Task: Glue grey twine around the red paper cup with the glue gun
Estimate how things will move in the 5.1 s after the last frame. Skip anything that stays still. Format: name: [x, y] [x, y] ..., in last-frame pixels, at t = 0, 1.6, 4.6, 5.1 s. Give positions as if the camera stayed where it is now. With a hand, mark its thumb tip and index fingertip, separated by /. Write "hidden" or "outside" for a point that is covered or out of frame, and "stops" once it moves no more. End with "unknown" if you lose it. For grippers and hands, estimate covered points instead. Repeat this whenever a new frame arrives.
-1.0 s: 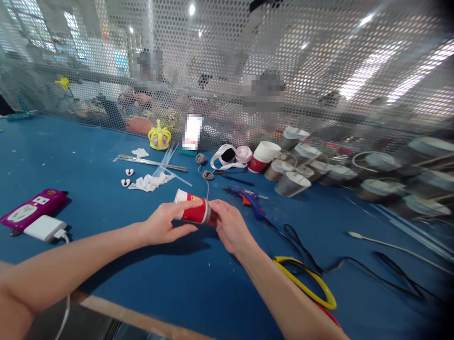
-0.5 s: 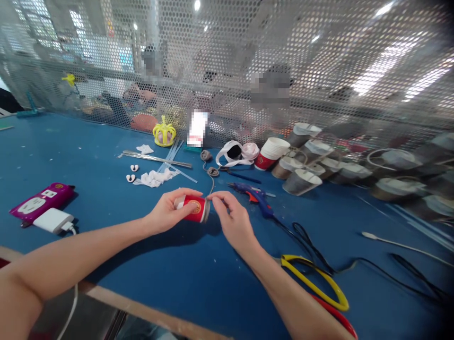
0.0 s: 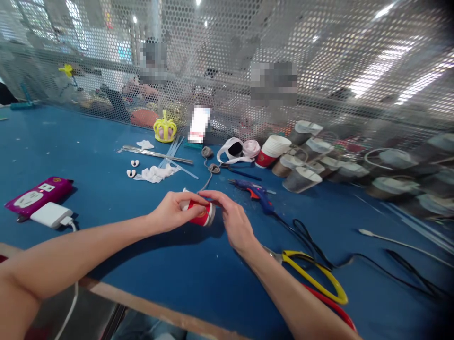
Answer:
red paper cup: [201, 212] [198, 201] [199, 194] [198, 195]
blue hot glue gun: [260, 195] [260, 179] [243, 211] [242, 213]
left hand: [203, 208]/[207, 207] [201, 200]/[204, 196] [200, 192]/[203, 191] [201, 192]/[201, 189]
right hand: [220, 196]/[202, 196] [251, 188]/[253, 190] [238, 209]/[237, 220] [236, 212]/[233, 223]

